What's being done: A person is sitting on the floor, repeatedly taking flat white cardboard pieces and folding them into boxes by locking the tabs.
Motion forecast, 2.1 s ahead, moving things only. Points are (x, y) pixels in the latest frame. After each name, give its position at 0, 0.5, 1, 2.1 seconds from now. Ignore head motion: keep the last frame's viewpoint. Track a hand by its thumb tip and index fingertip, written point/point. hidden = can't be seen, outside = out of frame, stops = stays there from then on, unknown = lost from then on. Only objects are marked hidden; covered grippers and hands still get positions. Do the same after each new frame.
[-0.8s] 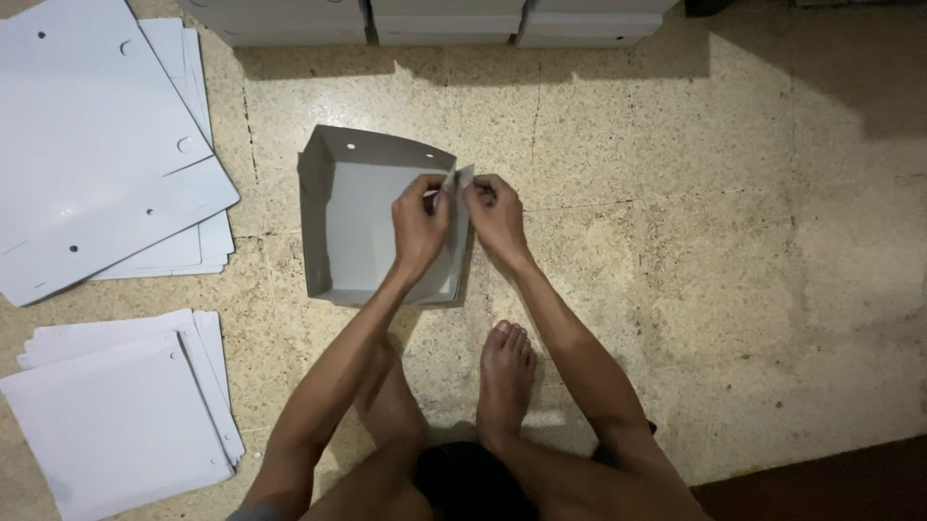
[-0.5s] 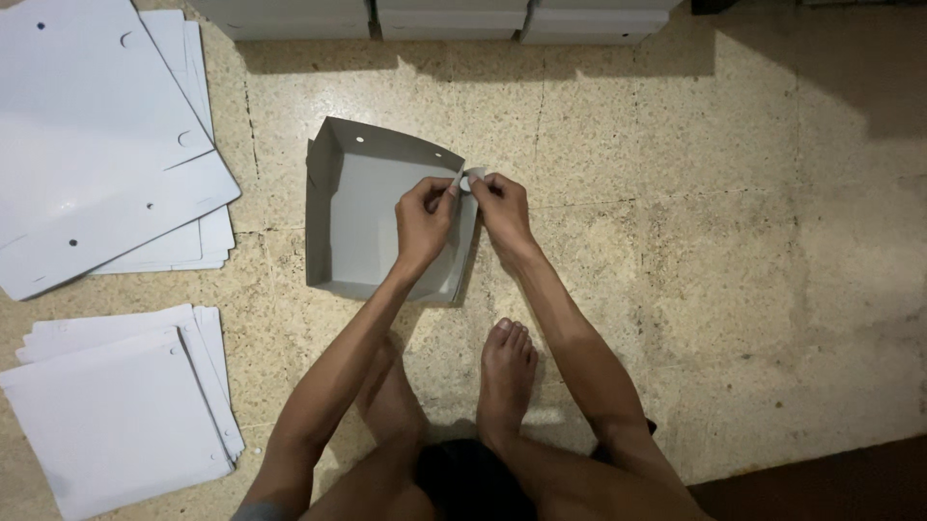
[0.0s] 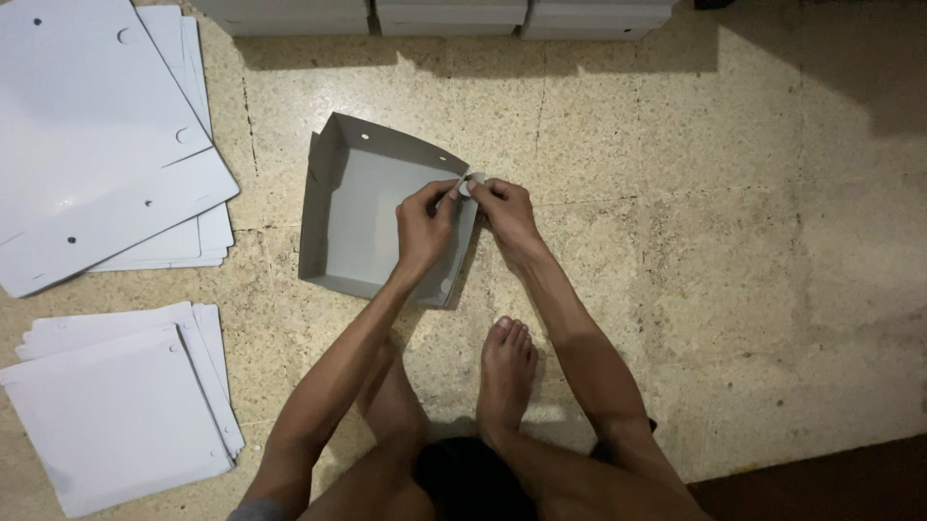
partly folded grey cardboard box: (385, 211) (383, 207) (393, 219) (416, 202)
left hand: (453, 192)/(464, 181) (471, 208)/(481, 194) (479, 220)/(477, 183) (398, 290)/(411, 287)
right hand: (466, 183)/(470, 201) (471, 186)/(465, 202) (476, 195)/(470, 204) (513, 190)/(515, 167)

